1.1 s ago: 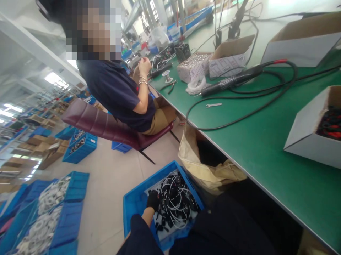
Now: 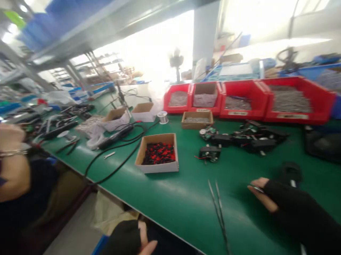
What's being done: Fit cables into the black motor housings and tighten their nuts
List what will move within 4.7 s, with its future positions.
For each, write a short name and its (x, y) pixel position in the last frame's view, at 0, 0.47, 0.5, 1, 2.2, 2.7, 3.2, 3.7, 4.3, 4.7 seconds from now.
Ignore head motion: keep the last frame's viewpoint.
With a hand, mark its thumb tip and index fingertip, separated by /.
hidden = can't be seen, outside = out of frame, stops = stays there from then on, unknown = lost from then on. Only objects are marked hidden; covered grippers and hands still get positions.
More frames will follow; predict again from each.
black motor housing with green circuit board: (210, 154) (210, 154) (210, 154) (210, 154) (243, 157) (236, 156) (239, 155) (237, 153) (244, 153) (257, 163)
white cable with black bracket: (293, 184) (293, 184) (293, 184) (338, 213) outside outside outside outside outside outside
large silver open-end wrench: hidden (285, 177) (284, 180) (257, 223) (301, 177) (301, 191) (302, 188) (334, 192) (311, 191) (308, 190)

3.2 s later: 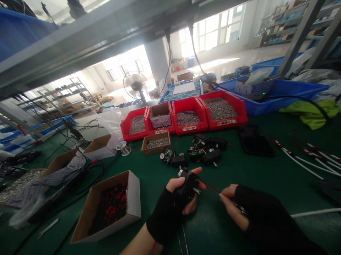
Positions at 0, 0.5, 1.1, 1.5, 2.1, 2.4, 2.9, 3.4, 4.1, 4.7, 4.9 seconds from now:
black motor housing with green circuit board: (188, 186) (185, 186) (191, 183) (203, 192) (205, 196) (206, 197) (197, 187) (186, 177) (205, 194) (207, 202) (204, 198)
white cable with black bracket: (304, 214) (316, 213) (309, 213) (305, 214) (307, 218) (308, 219) (296, 211) (239, 201) (297, 206) (269, 250) (317, 236)
large silver open-end wrench: (241, 209) (258, 211) (247, 213) (243, 214) (238, 210) (235, 194) (231, 176) (251, 199) (233, 209) (234, 198) (226, 203)
left hand: (183, 176)/(203, 170) (177, 170)/(203, 176) (188, 180)/(200, 171) (212, 214)/(207, 180) (221, 221)/(212, 187) (223, 219)/(212, 186) (207, 199)/(204, 179) (191, 180)/(191, 170) (210, 193)/(212, 178) (216, 212)/(214, 183) (215, 208)/(204, 179)
right hand: (223, 194)/(222, 207) (230, 192)/(228, 204) (227, 195)/(224, 207) (228, 195)/(221, 205) (222, 189)/(223, 207) (224, 191)/(218, 201) (225, 173)/(220, 177) (248, 200)/(247, 194) (238, 198)/(220, 199) (217, 198)/(229, 229) (224, 201)/(218, 204)

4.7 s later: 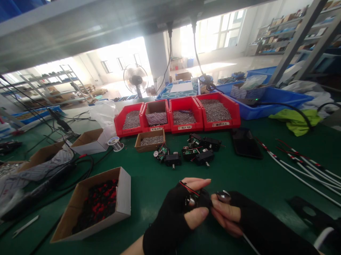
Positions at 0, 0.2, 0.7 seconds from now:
white cable with black bracket: (253, 247) (296, 233) (240, 233)
large silver open-end wrench: (224, 197) (216, 202) (224, 198)
left hand: (207, 210)/(206, 182) (205, 207)/(196, 178) (203, 218)/(202, 180)
right hand: (209, 197)/(217, 227) (214, 200)/(209, 203) (205, 200)/(216, 221)

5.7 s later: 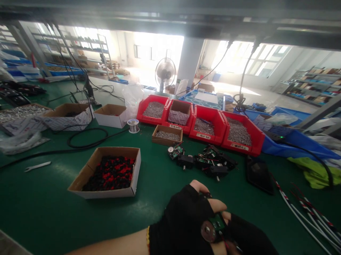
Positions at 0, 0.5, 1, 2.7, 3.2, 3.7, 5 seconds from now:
black motor housing with green circuit board: (214, 227) (210, 218) (204, 202) (195, 191) (195, 191) (200, 197) (197, 193)
white cable with black bracket: hidden hidden (231, 237) hidden hidden (225, 228) (233, 237)
large silver open-end wrench: hidden hidden (269, 237) (239, 231) (242, 230) (247, 206) hidden
left hand: (226, 239)/(228, 223) (225, 245)/(222, 207) (224, 224)/(215, 197) (208, 195)/(201, 189) (208, 196)/(201, 192) (213, 204)/(206, 196) (209, 197)/(202, 194)

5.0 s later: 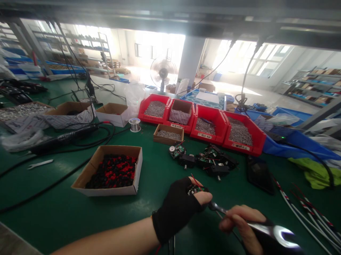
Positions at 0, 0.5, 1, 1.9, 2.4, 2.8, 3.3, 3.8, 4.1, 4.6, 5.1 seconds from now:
black motor housing with green circuit board: (198, 192) (198, 193) (202, 197) (200, 193) (205, 201) (204, 199) (200, 193) (204, 200) (205, 201) (200, 194) (206, 203)
white cable with black bracket: (234, 234) (221, 219) (224, 225) (235, 238) (236, 239) (234, 237) (224, 220) (234, 237) (235, 239) stops
large silver open-end wrench: hidden hidden (252, 212) (251, 206) (250, 203) (235, 200) (261, 217) (251, 203) (232, 197) (242, 200) (254, 205)
left hand: (211, 196)/(204, 192) (210, 197)/(203, 193) (216, 206)/(208, 195) (213, 198)/(206, 193) (220, 212)/(212, 200) (220, 209)/(213, 198) (213, 197)/(206, 192) (219, 210)/(210, 199) (223, 212)/(214, 200) (215, 201)/(207, 194) (221, 214)/(213, 200)

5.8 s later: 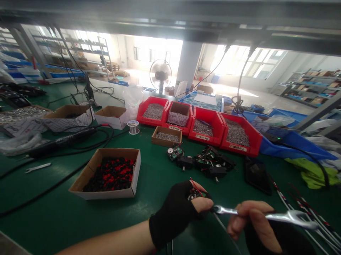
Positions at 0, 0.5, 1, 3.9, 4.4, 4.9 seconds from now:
black motor housing with green circuit board: (199, 196) (200, 200) (203, 205) (199, 199) (204, 204) (197, 193)
white cable with black bracket: (227, 231) (230, 239) (232, 241) hidden hidden (226, 219)
large silver open-end wrench: (259, 215) (248, 207) (239, 201) hidden hidden (259, 230)
left hand: (213, 203)/(206, 197) (211, 206)/(205, 200) (219, 215)/(210, 203) (211, 206)/(206, 201) (217, 215)/(210, 204) (207, 206)/(200, 184)

